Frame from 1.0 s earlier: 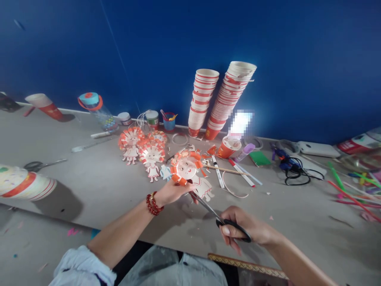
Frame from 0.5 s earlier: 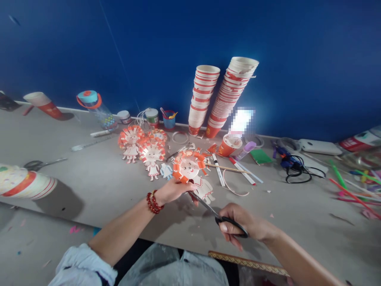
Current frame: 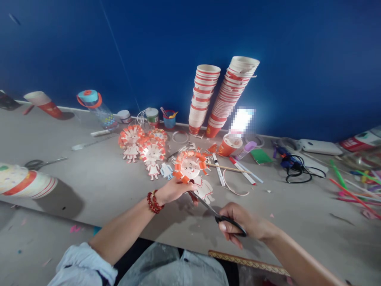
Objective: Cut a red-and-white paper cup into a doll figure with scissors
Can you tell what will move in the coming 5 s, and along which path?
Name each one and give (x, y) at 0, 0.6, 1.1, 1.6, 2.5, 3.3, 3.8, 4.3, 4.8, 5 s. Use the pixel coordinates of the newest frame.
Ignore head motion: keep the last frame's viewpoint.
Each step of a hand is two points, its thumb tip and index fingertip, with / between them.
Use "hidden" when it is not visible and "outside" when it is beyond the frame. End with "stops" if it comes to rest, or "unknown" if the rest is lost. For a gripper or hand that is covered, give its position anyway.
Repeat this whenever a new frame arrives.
red-and-white paper cup doll: (193, 172) (194, 173) (192, 172) (189, 171) (184, 170) (186, 168) (189, 170) stops
black-handled scissors: (215, 214) (216, 214) (219, 217) (224, 209) (214, 203) (215, 202) (222, 210) stops
right hand: (216, 226)/(229, 239) (216, 227)/(230, 237) (217, 230)/(233, 235) (222, 221)/(229, 229) (209, 213)/(215, 222) (207, 211)/(218, 220) (220, 223)/(228, 232) (220, 225)/(230, 233) stops

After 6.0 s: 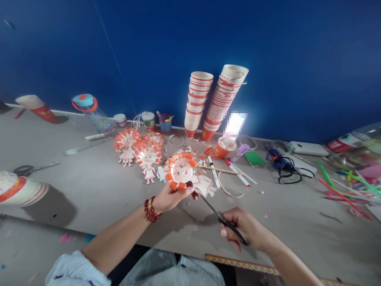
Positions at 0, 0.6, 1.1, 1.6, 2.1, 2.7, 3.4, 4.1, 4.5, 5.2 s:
black-handled scissors: (220, 217) (221, 217) (219, 215) (218, 217) (217, 217) (216, 217) (216, 212) (216, 210) (212, 219) (229, 206)
left hand: (195, 187)/(196, 197) (194, 192)/(195, 201) (196, 192)/(197, 201) (194, 188)/(197, 201) (193, 190)/(191, 205) (193, 188)/(193, 202) (193, 189)/(192, 203) (193, 188)/(194, 200) (191, 184)/(192, 196) (189, 181)/(190, 193)
right hand: (218, 232)/(232, 238) (215, 231)/(230, 238) (215, 230)/(233, 236) (213, 231)/(230, 238) (211, 232)/(229, 237) (208, 225)/(228, 233) (208, 220)/(226, 229) (210, 215)/(224, 225) (206, 228)/(218, 238) (230, 220)/(223, 222)

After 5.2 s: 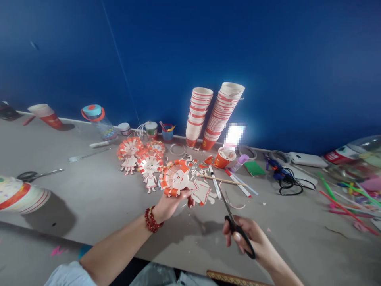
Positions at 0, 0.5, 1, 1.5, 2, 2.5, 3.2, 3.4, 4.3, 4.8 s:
red-and-white paper cup doll: (184, 182) (192, 188) (193, 189) (194, 190) (195, 191) (195, 190) (196, 192) (195, 191) (192, 188) (192, 186)
black-handled scissors: (230, 217) (228, 237) (231, 237) (231, 239) (230, 239) (230, 239) (230, 240) (230, 240) (240, 207) (220, 194)
left hand: (191, 191)/(191, 203) (195, 201)/(191, 211) (196, 203)/(191, 213) (195, 204)/(192, 213) (196, 204)/(192, 214) (196, 205)/(192, 216) (196, 208)/(193, 216) (196, 207)/(191, 216) (195, 201)/(191, 209) (199, 205)/(198, 205)
right hand: (232, 232)/(225, 234) (234, 252)/(246, 270) (234, 244)/(249, 273) (235, 246)/(252, 276) (234, 246)/(252, 277) (234, 246)/(250, 273) (226, 257)/(250, 265) (226, 255)/(251, 262) (225, 218)/(224, 211) (202, 204)/(206, 199)

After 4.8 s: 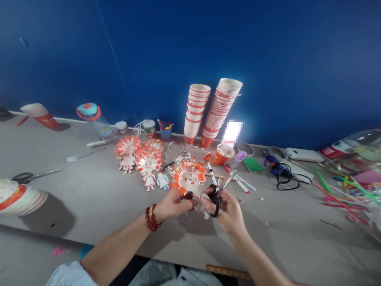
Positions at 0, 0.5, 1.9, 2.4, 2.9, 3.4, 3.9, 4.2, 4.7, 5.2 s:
red-and-white paper cup doll: (191, 184) (194, 197) (182, 212) (182, 203) (181, 201) (181, 198) (177, 233) (192, 211) (202, 214) (202, 216)
black-handled scissors: (218, 191) (224, 193) (232, 207) (231, 214) (230, 210) (185, 204) (193, 209) (237, 175) (227, 190) (218, 202)
right hand: (200, 201)/(205, 196) (209, 205)/(210, 199) (234, 217)/(236, 221) (240, 227)/(240, 226) (231, 225)/(232, 222) (191, 216)/(189, 209) (205, 219)/(199, 216) (224, 183)/(224, 177) (208, 198)/(211, 192) (216, 216)/(210, 218)

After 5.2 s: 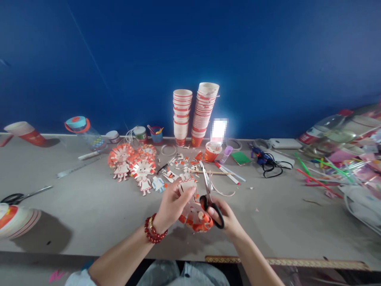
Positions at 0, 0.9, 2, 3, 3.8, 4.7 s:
black-handled scissors: (208, 195) (206, 200) (204, 200) (197, 197) stops
right hand: (206, 208)/(203, 211) (201, 215)/(198, 212) (195, 219)/(195, 210) (195, 219)/(193, 217) (192, 219)/(197, 221) (192, 217)/(202, 221)

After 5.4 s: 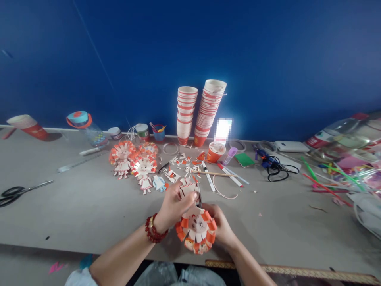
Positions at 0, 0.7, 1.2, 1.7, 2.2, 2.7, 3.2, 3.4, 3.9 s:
red-and-white paper cup doll: (195, 219) (195, 218) (195, 218) (196, 217) (197, 205) (202, 191) (201, 185) (194, 183) (190, 183)
black-handled scissors: (199, 199) (200, 198) (199, 197) (199, 197) (212, 192) (214, 213) (216, 231) stops
left hand: (194, 193)/(192, 195) (194, 192)/(193, 195) (192, 192)/(192, 193) (193, 191)/(192, 192) (191, 185)/(188, 189) (187, 189)/(186, 187) (189, 200)/(189, 200) (189, 199)/(187, 201) (193, 190)/(195, 181)
right hand: (196, 220)/(204, 224) (197, 218)/(204, 224) (197, 221)/(196, 223) (196, 220)/(202, 225) (211, 208)/(210, 207) (223, 208)/(218, 202) (201, 195)/(200, 195) (198, 195)/(196, 194) (194, 190)/(195, 193)

